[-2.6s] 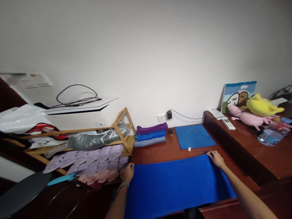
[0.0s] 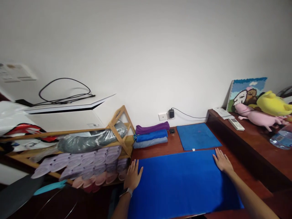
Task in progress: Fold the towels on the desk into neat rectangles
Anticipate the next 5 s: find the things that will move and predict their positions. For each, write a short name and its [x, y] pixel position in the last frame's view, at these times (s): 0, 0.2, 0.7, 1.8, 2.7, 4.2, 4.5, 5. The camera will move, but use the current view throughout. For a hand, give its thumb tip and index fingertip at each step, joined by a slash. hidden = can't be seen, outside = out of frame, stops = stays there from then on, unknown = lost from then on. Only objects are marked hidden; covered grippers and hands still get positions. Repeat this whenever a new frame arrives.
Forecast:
left hand: [141, 167]/[138, 160] [141, 167]/[138, 159] [142, 168]/[139, 160] [142, 167]/[138, 159] [141, 187]/[140, 174] [140, 181]/[139, 171] [144, 170]/[141, 162] [144, 170]/[140, 162]
right hand: [213, 155]/[215, 149] [214, 155]/[216, 149] [214, 156]/[215, 149] [212, 157]/[213, 151] [174, 175]/[174, 163] [208, 171]/[207, 161] [165, 169]/[164, 159] [215, 157]/[216, 150]

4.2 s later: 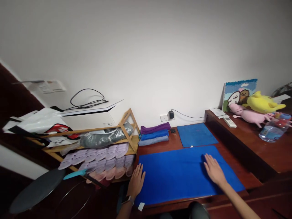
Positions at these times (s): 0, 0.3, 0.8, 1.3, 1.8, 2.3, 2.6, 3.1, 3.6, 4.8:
royal blue towel: [182, 173] [182, 173] [182, 173] [182, 173] [182, 173] [182, 173] [182, 173] [182, 173] [182, 173] [161, 180]
left hand: [144, 172]/[144, 164] [147, 164]/[145, 157] [148, 164]/[145, 157] [146, 161]/[144, 156] [147, 162]/[145, 155] [147, 162]/[145, 155] [147, 162]/[144, 155] [219, 183]/[218, 180] [237, 184]/[245, 183] [134, 208]/[136, 205]
right hand: [203, 163]/[203, 156] [165, 162]/[165, 154] [211, 152]/[213, 147] [214, 152]/[215, 147] [169, 160]/[169, 153] [216, 152]/[216, 147] [215, 151]/[215, 146] [217, 150]/[213, 146] [217, 151]/[213, 146] [142, 157]/[140, 159]

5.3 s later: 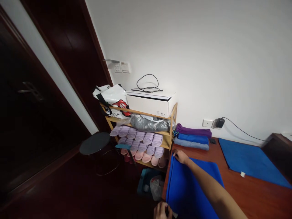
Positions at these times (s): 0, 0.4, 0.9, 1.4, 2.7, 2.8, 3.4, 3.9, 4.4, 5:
royal blue towel: [194, 188] [194, 187] [197, 192] outside [210, 187] [208, 186] [212, 194] [214, 192] stops
right hand: [176, 156]/[173, 157] [176, 155]/[173, 155] [213, 157]/[210, 156] outside [221, 197]/[220, 185] [217, 204]/[219, 191] [232, 193]/[234, 184] [230, 179]/[228, 169] stops

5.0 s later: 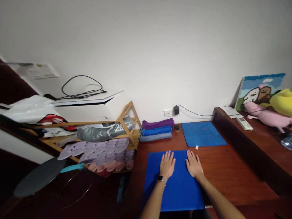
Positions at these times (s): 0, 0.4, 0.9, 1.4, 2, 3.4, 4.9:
left hand: [173, 159]/[172, 152] [154, 157]/[152, 150] [154, 156]/[152, 148] [183, 159]/[181, 150] [156, 157]/[153, 150] [156, 169]/[153, 159] [154, 181]/[151, 169]
right hand: [187, 159]/[187, 151] [187, 159]/[187, 151] [185, 156]/[186, 148] [186, 157]/[186, 149] [187, 156]/[188, 148] [188, 164]/[189, 155] [189, 176]/[190, 165]

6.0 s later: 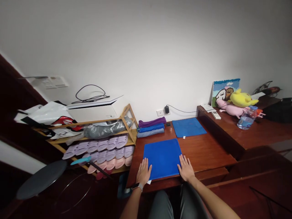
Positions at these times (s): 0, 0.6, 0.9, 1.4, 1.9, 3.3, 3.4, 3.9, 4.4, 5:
left hand: [150, 165]/[148, 158] [179, 165]/[177, 156] [150, 169]/[148, 161] [149, 170]/[146, 161] [148, 171]/[145, 161] [149, 148]/[146, 143] [150, 148]/[147, 142] [150, 147]/[147, 142] [174, 150]/[172, 143] [149, 158]/[145, 151]
right hand: [178, 164]/[179, 156] [179, 166]/[179, 157] [179, 165]/[180, 157] [178, 162]/[180, 155] [173, 144]/[175, 139] [174, 145]/[175, 140] [174, 145]/[175, 140] [174, 150]/[176, 144] stops

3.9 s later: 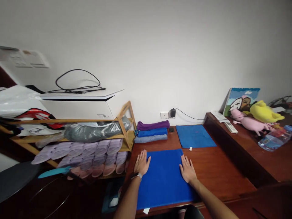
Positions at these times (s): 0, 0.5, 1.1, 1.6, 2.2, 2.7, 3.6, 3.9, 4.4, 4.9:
left hand: [150, 157]/[146, 150] [180, 165]/[178, 155] [148, 173]/[144, 162] [149, 171]/[144, 162] [175, 174]/[173, 162] [152, 178]/[147, 168] [150, 178]/[145, 168] [164, 180]/[161, 168] [157, 187]/[153, 175] [146, 190]/[144, 177]
right hand: [180, 164]/[181, 156] [181, 165]/[180, 157] [181, 165]/[182, 156] [185, 175]/[185, 165] [185, 176]/[184, 165] [185, 176]/[184, 165] [184, 184]/[185, 171] [184, 184]/[184, 172] [184, 185]/[185, 172] [186, 189]/[187, 175]

